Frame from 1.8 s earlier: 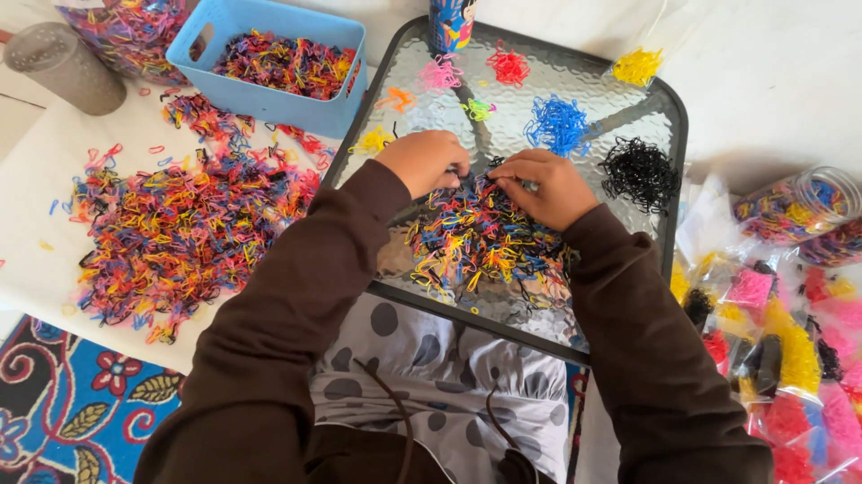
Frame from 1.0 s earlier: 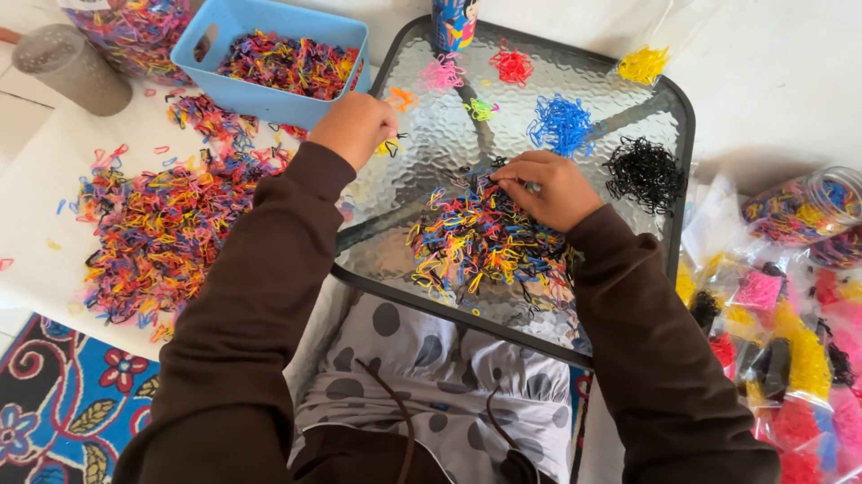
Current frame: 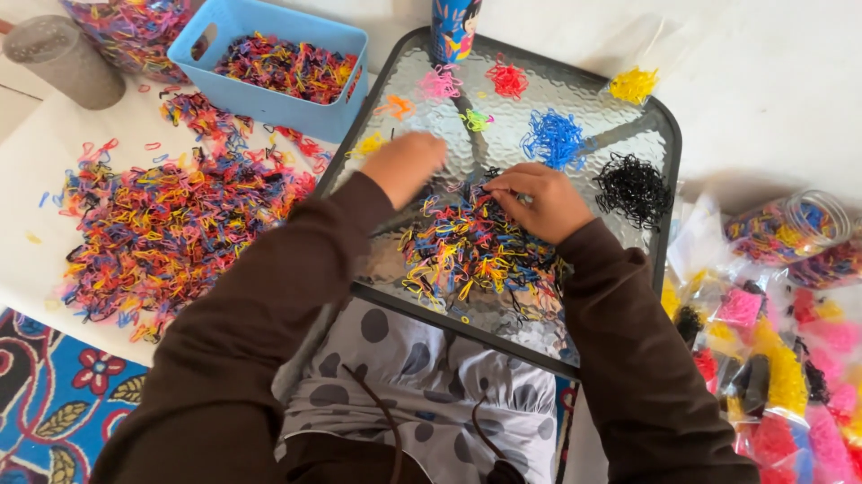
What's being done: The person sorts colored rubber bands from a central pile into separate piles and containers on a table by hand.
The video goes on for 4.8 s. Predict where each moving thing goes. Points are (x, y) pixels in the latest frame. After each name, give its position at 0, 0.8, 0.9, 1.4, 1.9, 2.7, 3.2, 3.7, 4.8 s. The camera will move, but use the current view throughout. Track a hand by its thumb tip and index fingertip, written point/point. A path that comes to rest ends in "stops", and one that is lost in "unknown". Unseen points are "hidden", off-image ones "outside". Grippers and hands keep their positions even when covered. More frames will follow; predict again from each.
black rubber band: hidden hidden hidden hidden hidden hidden (384, 158) hidden (392, 140)
left hand: (442, 163)/(436, 164) (460, 169)/(458, 166) (495, 182)/(491, 181) (393, 156)/(395, 147) (393, 161)/(393, 150) (444, 144)/(445, 133) (526, 167)/(529, 139) (390, 162)/(386, 156) (373, 119)/(379, 129)
right hand: (490, 192)/(485, 187) (496, 188)/(494, 165) (493, 191)/(497, 154) (536, 158)/(533, 152) (640, 164)/(641, 160) (567, 150)/(567, 136) (534, 161)/(533, 154) (633, 174)/(628, 163) (607, 145)/(602, 142)

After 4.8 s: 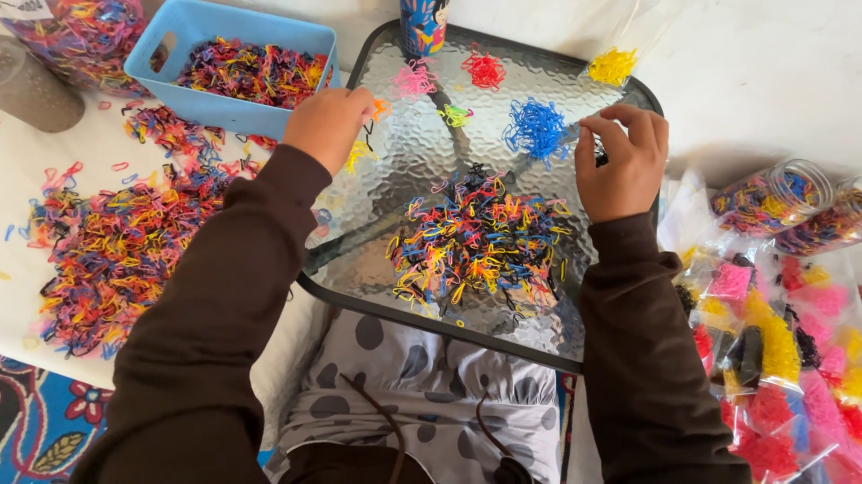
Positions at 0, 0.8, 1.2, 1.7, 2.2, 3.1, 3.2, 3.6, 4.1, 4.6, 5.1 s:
left hand: (346, 115)/(354, 125) (356, 130)/(368, 134) (460, 138)/(457, 138) (507, 131)/(517, 115) (381, 135)/(379, 144) (547, 142)/(554, 145) (532, 137)/(535, 134) (500, 163)/(501, 159) (501, 193)/(507, 180) (509, 179)/(505, 175) (536, 172)/(549, 172)
right hand: (589, 125)/(584, 123) (588, 125)/(582, 124) (539, 154)/(534, 140) (594, 124)/(586, 127) (608, 136)/(606, 131) (579, 138)/(576, 137) (621, 134)/(621, 130) (608, 162)/(621, 146) (572, 176)/(561, 167) (549, 194)/(537, 182) (552, 182)/(558, 168)

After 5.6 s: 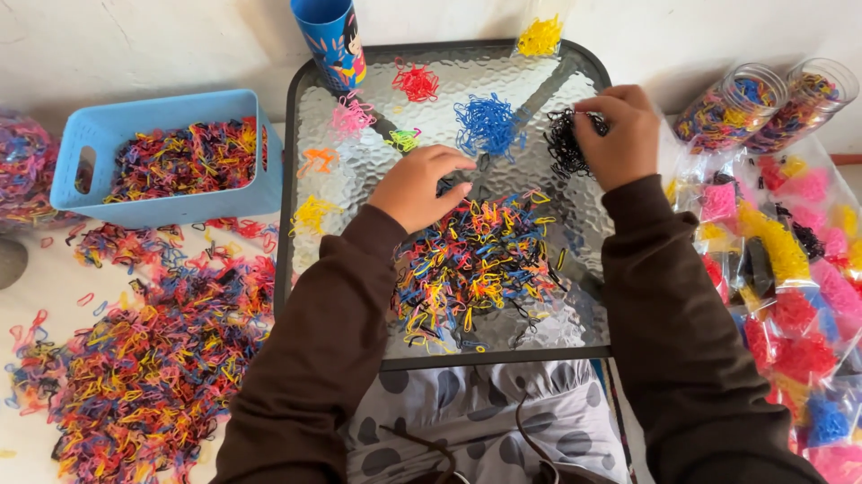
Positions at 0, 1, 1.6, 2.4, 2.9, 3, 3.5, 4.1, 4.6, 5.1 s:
black rubber band: hidden hidden hidden hidden hidden hidden hidden (470, 171) (485, 162) (489, 164)
yellow rubber band: hidden hidden hidden hidden hidden hidden (454, 173) (458, 166) (466, 165) (472, 168)
left hand: (467, 183)/(475, 169) (476, 209)/(489, 173) (468, 192)/(479, 176) (472, 203)/(482, 185) (458, 193)/(468, 184) (457, 189)/(469, 181) (453, 172)/(459, 163) (462, 164)/(465, 153) (476, 162)/(475, 150) (484, 168)/(485, 142)
right hand: (579, 114)/(577, 108) (530, 147)/(521, 140) (515, 152)/(513, 147) (564, 138)/(551, 136) (528, 172)/(512, 171) (512, 187)/(497, 188) (479, 200)/(478, 195) (494, 164)/(485, 163) (485, 170)/(488, 162) (488, 169)/(494, 160)

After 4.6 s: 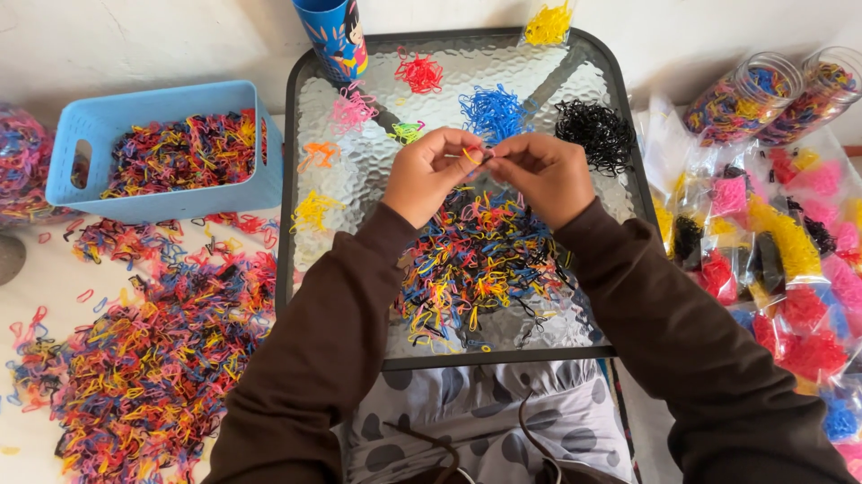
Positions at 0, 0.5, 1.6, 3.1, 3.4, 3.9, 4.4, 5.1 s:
black rubber band: (488, 155) (492, 156) (601, 113) hidden hidden hidden hidden hidden
yellow rubber band: (469, 157) (475, 160) (432, 130) (425, 126) hidden hidden hidden (343, 82)
left hand: (479, 154)/(478, 142) (488, 160)/(488, 134) (436, 131)/(438, 117) (427, 130)/(431, 109) (434, 123)/(436, 111) (430, 116)/(436, 109) (384, 97)/(377, 92) (327, 86)/(346, 80)
right hand: (488, 162)/(491, 154) (491, 161)/(497, 152) (606, 113)/(607, 112) (511, 151)/(508, 147) (506, 156)/(501, 153) stops

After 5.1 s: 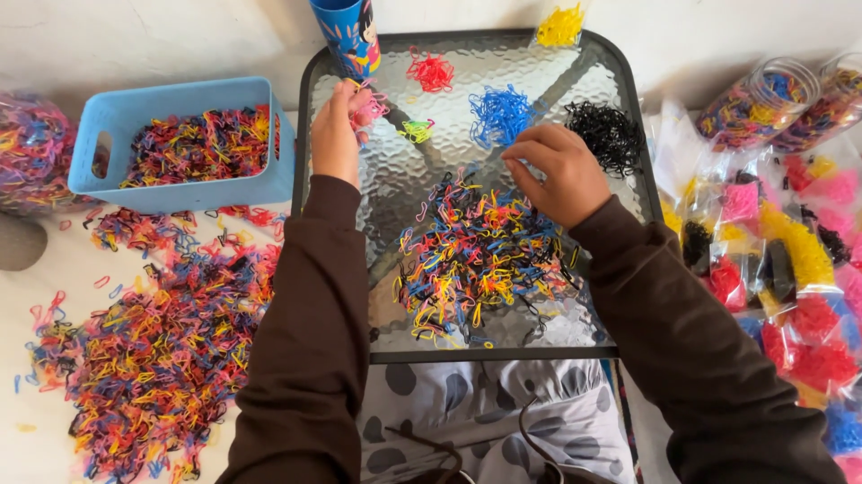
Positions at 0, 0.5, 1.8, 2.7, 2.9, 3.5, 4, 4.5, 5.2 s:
blue rubber band: hidden hidden (412, 123) (493, 171) hidden hidden hidden hidden hidden
red rubber band: hidden hidden hidden hidden (462, 173) (473, 187) hidden hidden (421, 69)
left hand: (337, 88)/(356, 82) (335, 86)/(372, 82) (396, 118)/(399, 87) (482, 173)/(498, 142) (469, 141)/(493, 133) (464, 139)/(506, 146) (481, 161)/(498, 157) (492, 175)/(490, 159) (420, 65)/(426, 56)
right hand: (507, 160)/(506, 155) (505, 159)/(506, 154) (504, 163)/(500, 159) (499, 169)/(494, 163) (502, 164)/(499, 157) (470, 191)/(470, 180) (475, 186)/(480, 181) (495, 171)/(494, 172) (507, 157)/(498, 156)

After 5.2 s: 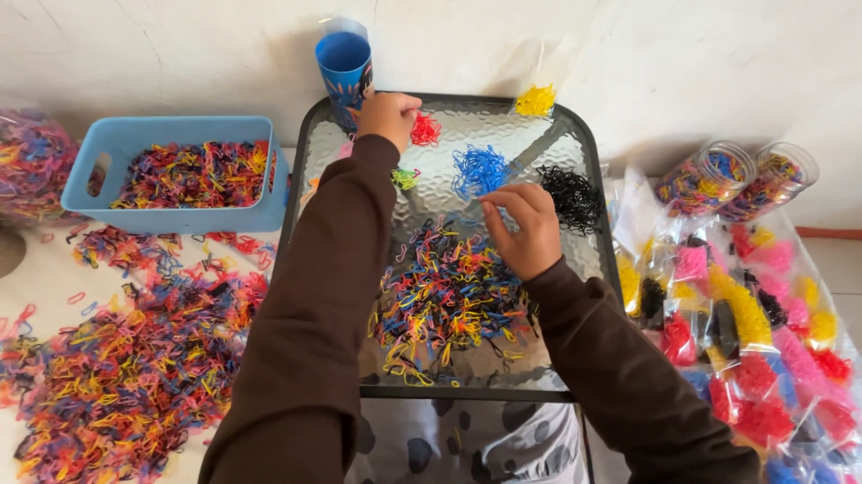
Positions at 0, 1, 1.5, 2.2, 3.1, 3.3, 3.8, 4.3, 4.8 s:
left hand: (415, 109)/(422, 102) (449, 234)/(450, 223) (444, 226)/(449, 217) (449, 224)/(447, 206) (441, 221)/(449, 201) (446, 224)/(449, 192) (441, 230)/(442, 219) (432, 241)/(439, 234) (429, 229)/(434, 223)
right hand: (489, 200)/(481, 199) (469, 236)/(469, 232) (490, 194)/(489, 190) (472, 213)/(466, 208) (475, 223)/(459, 217) (462, 231)/(452, 221) (542, 188)/(545, 192) (497, 213)/(491, 203) (457, 246)/(460, 241)

